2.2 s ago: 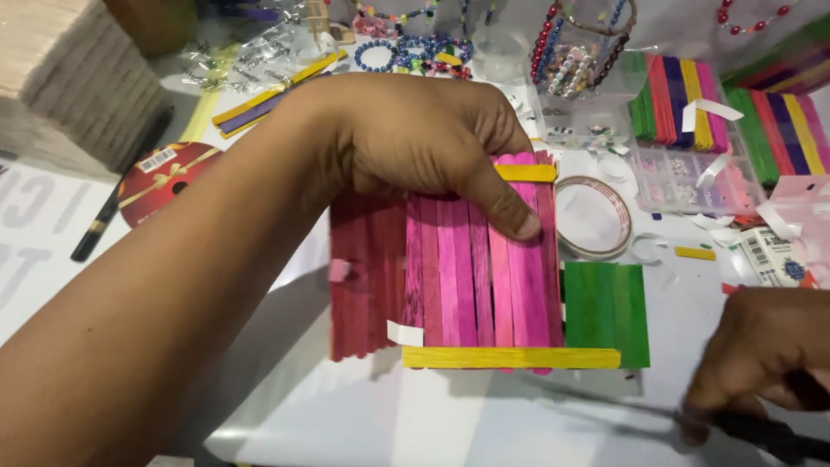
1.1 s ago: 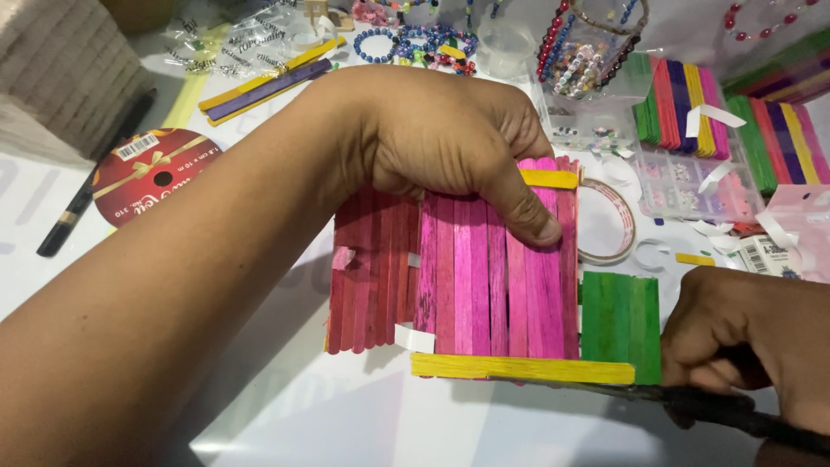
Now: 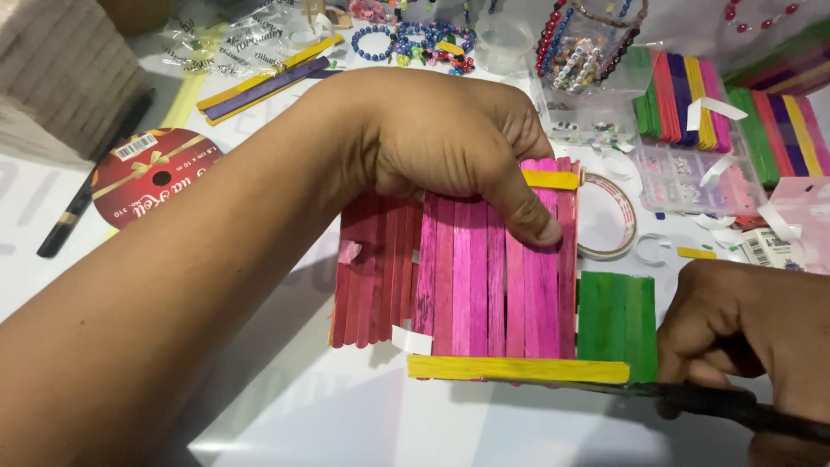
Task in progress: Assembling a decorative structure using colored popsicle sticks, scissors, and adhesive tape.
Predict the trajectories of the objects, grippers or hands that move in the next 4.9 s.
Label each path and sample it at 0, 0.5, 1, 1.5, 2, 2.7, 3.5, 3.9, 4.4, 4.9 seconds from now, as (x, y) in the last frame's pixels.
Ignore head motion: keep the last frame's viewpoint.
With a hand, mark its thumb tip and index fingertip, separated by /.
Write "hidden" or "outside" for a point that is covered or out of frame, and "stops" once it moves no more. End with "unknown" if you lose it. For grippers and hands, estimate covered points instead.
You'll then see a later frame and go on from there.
pink, red and green popsicle stick structure: (495, 275) (500, 270) (501, 275) (500, 278) (502, 277) (507, 280) (492, 276) (469, 266) (513, 311) (513, 307)
black-handled scissors: (655, 390) (650, 394) (646, 392) (650, 391) (653, 387) (659, 438) (675, 213) (653, 168) (640, 362) (625, 374)
left hand: (546, 246)/(555, 249) (551, 241)/(564, 240) (552, 245)/(557, 246) (551, 247)/(558, 249) (553, 247)/(559, 249) (556, 249)/(561, 252) (538, 206)/(534, 216) (470, 188)/(469, 194) (520, 251)/(521, 257) (518, 261)/(521, 263)
right hand: outside/(665, 428) outside/(720, 398) outside/(704, 425) (765, 438)/(748, 401) (740, 444)/(766, 363) (702, 419)/(745, 402) (632, 282)/(623, 228) (609, 208)/(611, 165) (659, 402)/(575, 372) (649, 396)/(568, 376)

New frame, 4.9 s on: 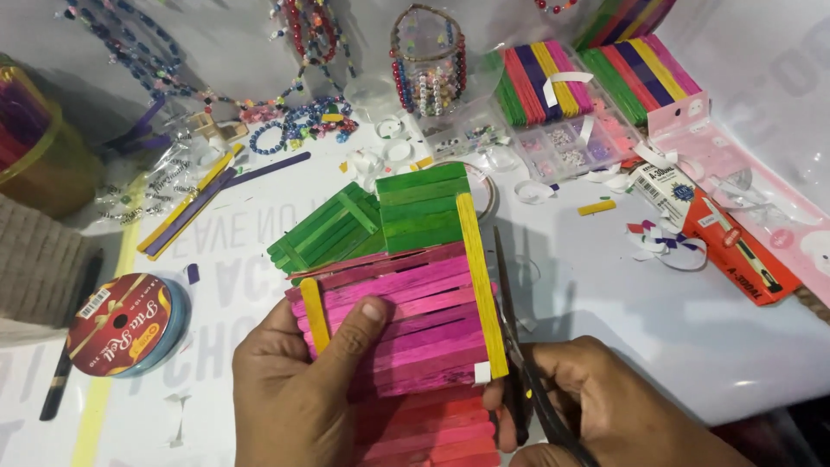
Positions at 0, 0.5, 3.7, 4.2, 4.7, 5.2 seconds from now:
pink, red and green popsicle stick structure: (405, 331) (399, 332) (386, 327) (392, 323) (384, 323) (386, 331)
black-handled scissors: (519, 353) (519, 366) hidden hidden (599, 397) (521, 375)
left hand: (391, 293)/(404, 289) (387, 296)/(399, 291) (354, 288)/(358, 271) (361, 280)/(360, 264) (347, 285)/(352, 255) (352, 287)/(357, 257)
right hand: (526, 369)/(486, 369) (547, 403)/(510, 402) unknown

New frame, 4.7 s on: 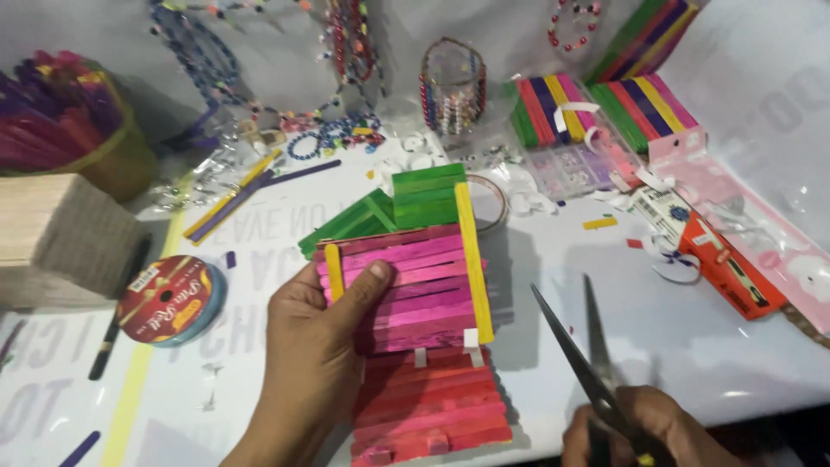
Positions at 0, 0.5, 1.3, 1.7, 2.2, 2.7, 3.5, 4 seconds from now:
pink, red and green popsicle stick structure: (412, 305) (414, 311) (423, 312) (425, 308) (426, 311) (421, 307) (432, 307) (409, 309)
black-handled scissors: (600, 389) (530, 368) (515, 357) (513, 353) (515, 357) (513, 355) (528, 345) (589, 328)
left hand: (385, 268)/(388, 245) (389, 270)/(392, 247) (395, 275)/(399, 249) (399, 281)/(401, 255) (401, 279)/(400, 253) (396, 275)/(393, 250) (401, 267)/(399, 253) (393, 264)/(395, 252)
right hand: (583, 431)/outside outside/(506, 410) (477, 441)/(503, 384) (468, 432)/(510, 385) (465, 426)/(525, 393) (455, 423)/(530, 409) (508, 444)/(505, 372) (579, 451)/(552, 361)

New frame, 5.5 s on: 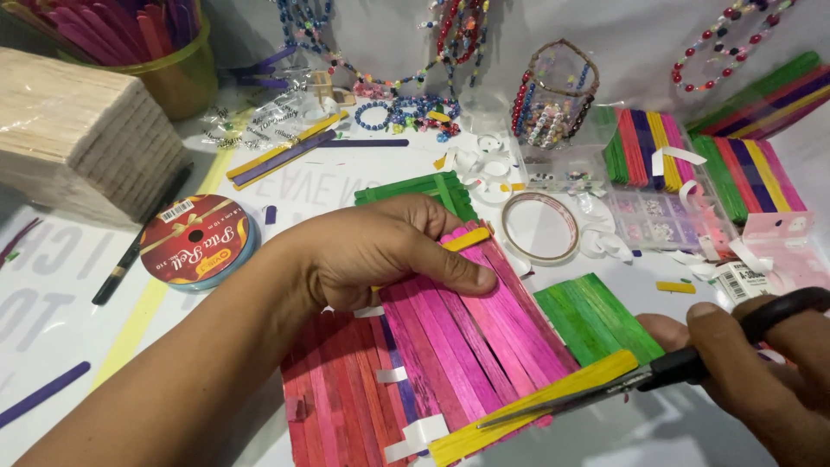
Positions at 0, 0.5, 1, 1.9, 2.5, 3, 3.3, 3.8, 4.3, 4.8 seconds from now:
black-handled scissors: (642, 376) (638, 375) (635, 373) (633, 388) (630, 387) (614, 408) (631, 397) (735, 280) (643, 300) (608, 294)
left hand: (487, 287)/(493, 290) (488, 291)/(498, 295) (494, 284)/(501, 291) (492, 294)/(503, 303) (492, 295)/(505, 301) (498, 306)/(510, 309) (497, 301)/(506, 308) (488, 304)/(501, 303) (488, 331)/(501, 319) (499, 317)/(511, 318)

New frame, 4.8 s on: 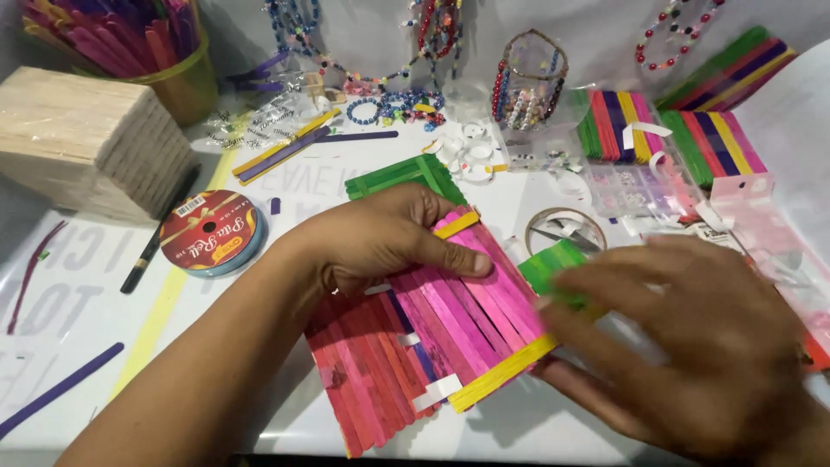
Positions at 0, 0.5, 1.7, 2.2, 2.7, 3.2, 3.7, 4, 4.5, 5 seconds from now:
pink, red and green popsicle stick structure: (451, 314) (442, 302) (529, 272) (512, 284) (516, 286) (509, 284) stops
left hand: (486, 269)/(498, 273) (423, 204)/(386, 170) (479, 325)/(467, 286) (455, 318)/(480, 281) (453, 319)/(465, 297) (451, 320)/(465, 298) (450, 313)/(463, 293) (448, 310)/(467, 291) (443, 317)/(463, 300) (440, 306)/(459, 304)
right hand: (531, 355)/(543, 317) (525, 321)/(528, 316) (588, 266)/(594, 244) (588, 310)/(582, 277) (597, 332)/(574, 303) (587, 330)/(572, 301) (573, 334)/(563, 304) (569, 329)/(560, 305) (573, 332)/(561, 309) (593, 325)/(565, 304)

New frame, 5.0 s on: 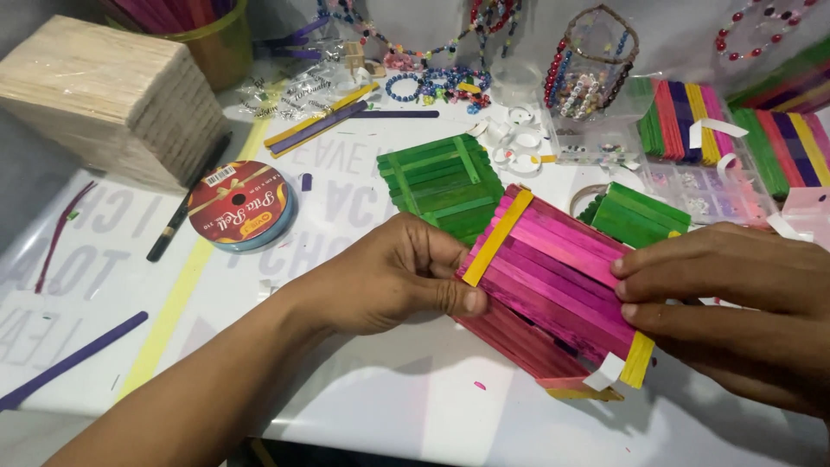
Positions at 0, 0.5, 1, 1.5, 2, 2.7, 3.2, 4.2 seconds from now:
pink, red and green popsicle stick structure: (555, 285) (549, 285) (546, 261) (534, 247) (531, 252) stops
left hand: (482, 306)/(500, 304) (487, 281)/(502, 301) (486, 258)/(477, 290) (481, 260)/(502, 270) (487, 266)/(507, 273) (488, 262)/(505, 283) stops
right hand: (656, 342)/(627, 316) (629, 342)/(618, 319) (732, 254)/(743, 176) (632, 318)/(654, 305) (592, 333)/(607, 303) (591, 331)/(615, 314) (582, 330)/(615, 311) (582, 321)/(608, 312)

